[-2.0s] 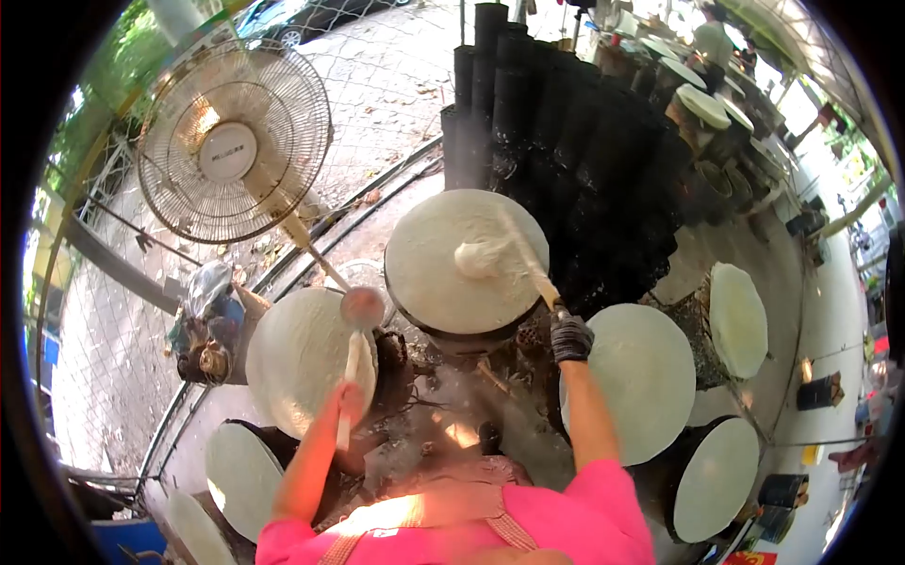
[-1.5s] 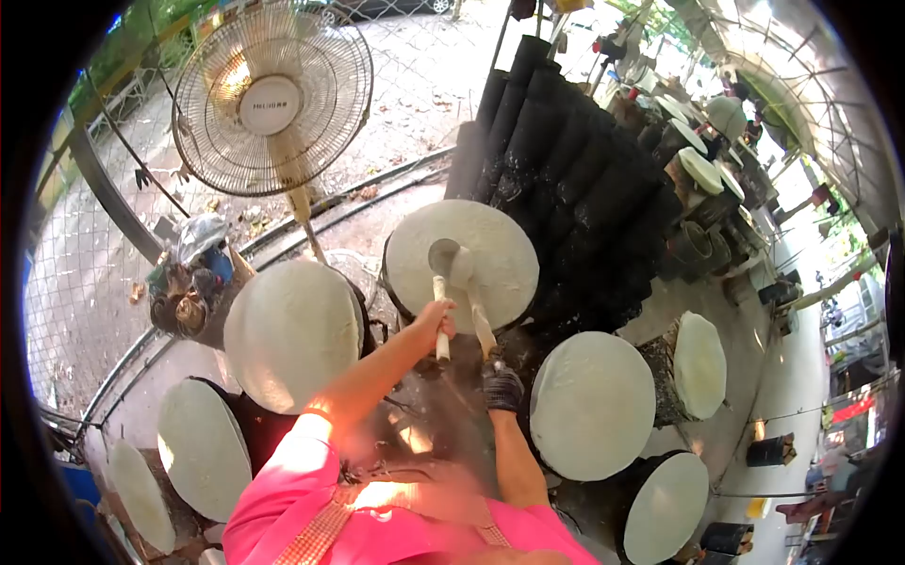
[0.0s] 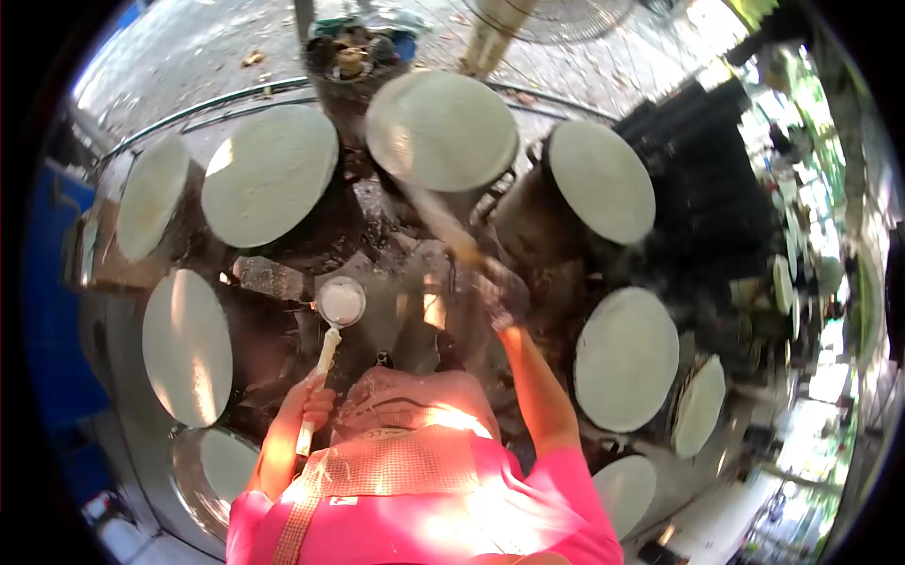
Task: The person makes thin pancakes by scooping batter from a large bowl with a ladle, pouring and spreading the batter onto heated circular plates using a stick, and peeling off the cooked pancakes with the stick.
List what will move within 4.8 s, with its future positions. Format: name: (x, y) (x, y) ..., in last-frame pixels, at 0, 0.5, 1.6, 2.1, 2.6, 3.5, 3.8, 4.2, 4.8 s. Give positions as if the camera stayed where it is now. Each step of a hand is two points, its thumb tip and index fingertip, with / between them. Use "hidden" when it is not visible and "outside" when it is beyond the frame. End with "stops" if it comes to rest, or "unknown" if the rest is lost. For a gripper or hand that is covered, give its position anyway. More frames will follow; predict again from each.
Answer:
metal ladle with pale handle: (330, 343) (352, 314) (350, 349) (300, 384) (247, 456) (197, 435) (194, 462) (255, 537) (276, 503)
long flat wooden stick: (450, 230) (479, 247) (448, 42) outside (159, 142) (174, 134) (130, 182) (183, 445) (245, 493)
thin round pancake: (441, 130) (441, 130) (450, 97) (465, 28) (293, 121) (150, 200) stops
left hand: (319, 372)/(319, 383) (349, 346)/(358, 335) (362, 378)/(370, 365) (312, 411)/(318, 423) (269, 479)/(269, 483) (217, 453)/(222, 455) (213, 472)/(208, 465) (266, 534)/(265, 532) (282, 497)/(282, 495)
right hand: (477, 271)/(481, 270) (531, 303)/(544, 298) (503, 81)/(508, 80) outside (196, 92)/(199, 87) (178, 178)/(188, 178) (152, 199)/(163, 190) (174, 421)/(173, 412) (242, 480)/(240, 464)

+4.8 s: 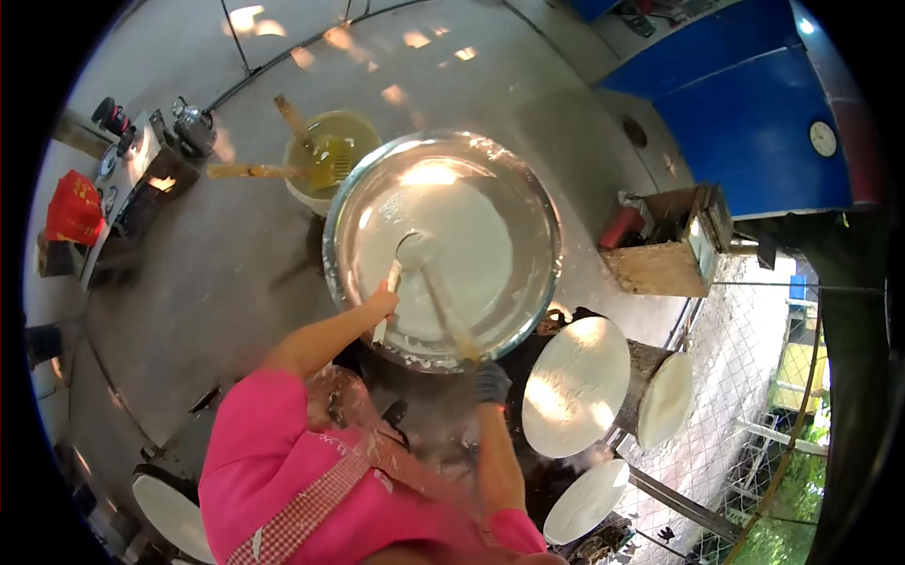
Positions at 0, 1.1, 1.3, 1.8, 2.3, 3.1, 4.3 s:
metal ladle with pale handle: (396, 273) (437, 430) (592, 506) outside outside outside outside
long flat wooden stick: (451, 319) (483, 408) (545, 501) outside outside outside outside
left hand: (396, 296)/(396, 292) (425, 430)/(397, 444) (517, 526)/(497, 534) outside outside (532, 563)/outside outside
right hand: (469, 361)/(479, 371) (486, 466)/(486, 462) (509, 544)/(506, 539) outside outside outside outside

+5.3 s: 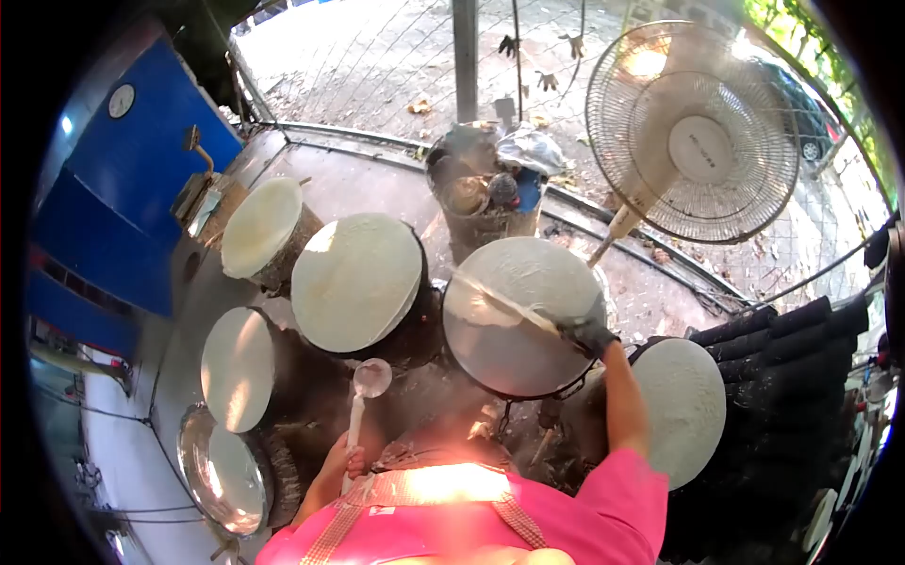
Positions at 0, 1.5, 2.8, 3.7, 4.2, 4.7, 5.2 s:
metal ladle with pale handle: (356, 412) (306, 432) (346, 445) (353, 443) (344, 427) (418, 354) (404, 405)
long flat wooden stick: (520, 311) (456, 384) (540, 395) (563, 369) (589, 353) (580, 388) (484, 416)
left hand: (361, 452)/(360, 435) (300, 468)/(303, 446) (326, 479)/(344, 465) (337, 466)/(333, 476) (331, 451)/(330, 453) (416, 378)/(414, 380) (395, 424)/(396, 426)
right hand: (574, 323)/(574, 332) (491, 440)/(483, 444) (531, 434)/(529, 439) (543, 405)/(546, 405) (584, 391)/(585, 392) (565, 428)/(573, 429) (489, 478)/(501, 478)

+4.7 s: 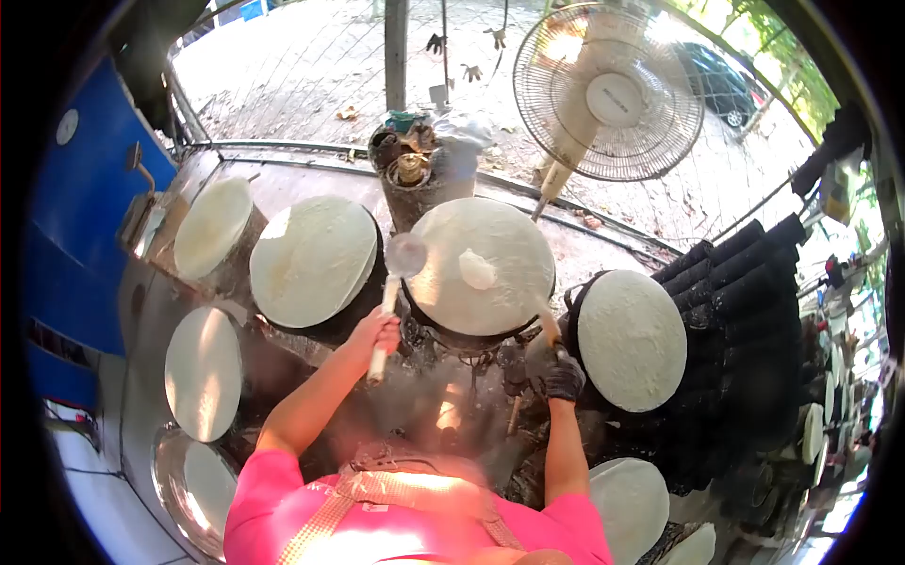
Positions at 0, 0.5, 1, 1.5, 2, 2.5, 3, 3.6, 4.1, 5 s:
metal ladle with pale handle: (392, 292) (386, 345) (417, 464) (452, 508) (434, 479) (432, 454) (488, 513) (525, 548) (442, 540) (248, 454)
long flat wooden stick: (544, 314) (462, 353) (478, 457) outside outside outside outside (674, 542) (665, 492) (282, 346)
thin round pancake: (628, 508) (628, 508) (628, 508) (628, 508) (610, 534) (619, 562) outside outside outside hidden
left hand: (393, 317)/(391, 319) (378, 367)/(380, 369) (393, 467)/(397, 478) (429, 511)/(411, 515) (413, 481)/(407, 486) (411, 458)/(391, 464) (464, 519)/(450, 526) (502, 554)/outside (420, 549)/(421, 556) (256, 473)/(253, 490)
right hand: (539, 354)/(547, 356) (481, 414)/(491, 413) (479, 528)/(488, 529) outside outside outside outside outside (641, 534)/(644, 536) (331, 371)/(339, 358)

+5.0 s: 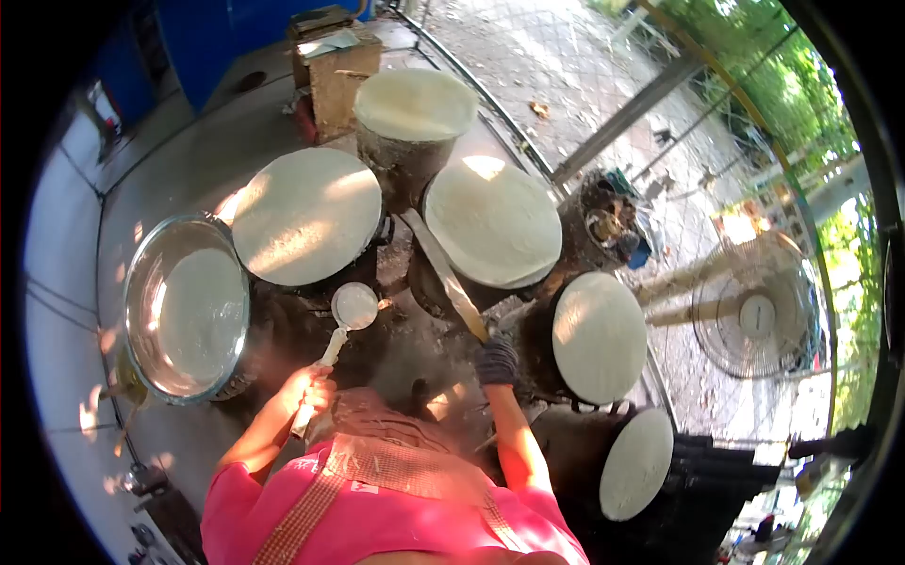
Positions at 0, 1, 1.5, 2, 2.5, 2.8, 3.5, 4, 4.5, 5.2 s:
metal ladle with pale handle: (335, 345) (327, 352) (264, 343) (315, 289) (327, 257) (310, 276) (286, 293) (291, 288) (261, 308) (183, 380)
long flat wooden stick: (445, 277) (610, 73) (593, 75) (621, 84) (580, 53) (516, 6) (496, 96) (485, 94) (427, 80) (200, 344)
thin round pancake: (492, 222) (596, 160) (594, 177) (608, 178) (616, 151) (537, 88) (413, 106) stops
left hand: (327, 367)/(310, 381) (323, 378)/(318, 395) (262, 372)/(264, 379) (312, 325)/(322, 305) (325, 297)/(336, 278) (311, 313)/(318, 294) (299, 328)/(297, 338) (299, 322)/(301, 333) (271, 336)/(276, 316) (187, 367)/(188, 374)
right hand: (478, 337)/(489, 331) (645, 144)/(650, 147) (640, 134)/(642, 137) (658, 134)/(661, 137) (628, 88)/(630, 88) (539, 26)/(542, 27) (463, 125)/(462, 128) (471, 119)/(472, 123) (441, 113)/(447, 115) (214, 315)/(222, 308)

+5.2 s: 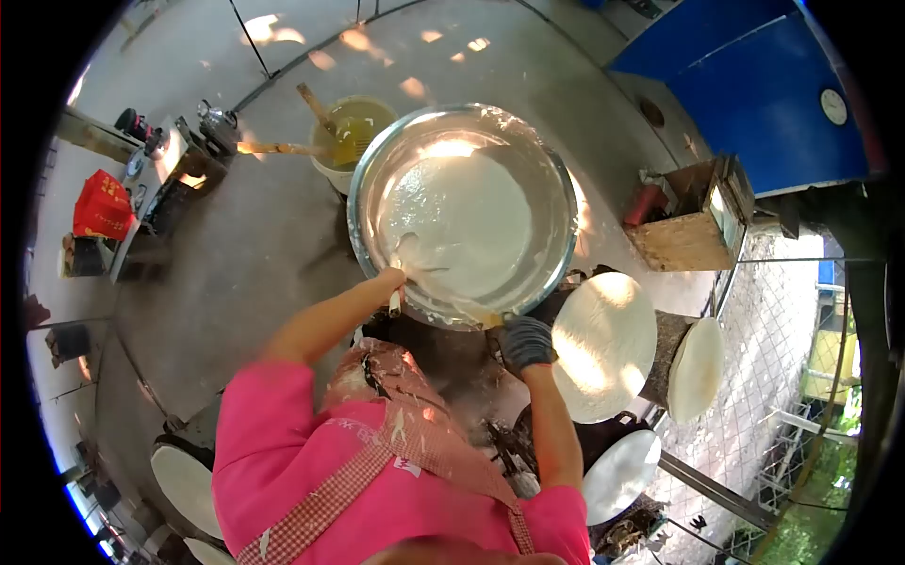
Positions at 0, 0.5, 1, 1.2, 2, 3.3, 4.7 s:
metal ladle with pale handle: (399, 271) (423, 268) (632, 254) (573, 83) (550, 493) (629, 458) (613, 472)
long flat wooden stick: (460, 302) (458, 309) (676, 314) (641, 272) (511, 500) (615, 518) (621, 513)
left hand: (416, 273)/(410, 280) (429, 276)/(424, 281) (504, 350)/(519, 315) (437, 265)/(466, 189) (544, 485)/(543, 504) (606, 459)/(625, 451) (582, 495)/(600, 473)
right hand: (505, 329)/(513, 329) (478, 360)/(490, 364) (628, 419)/(640, 411) (579, 399)/(575, 392) (479, 542)/(480, 537) (595, 530)/(595, 523) (608, 529)/(605, 525)

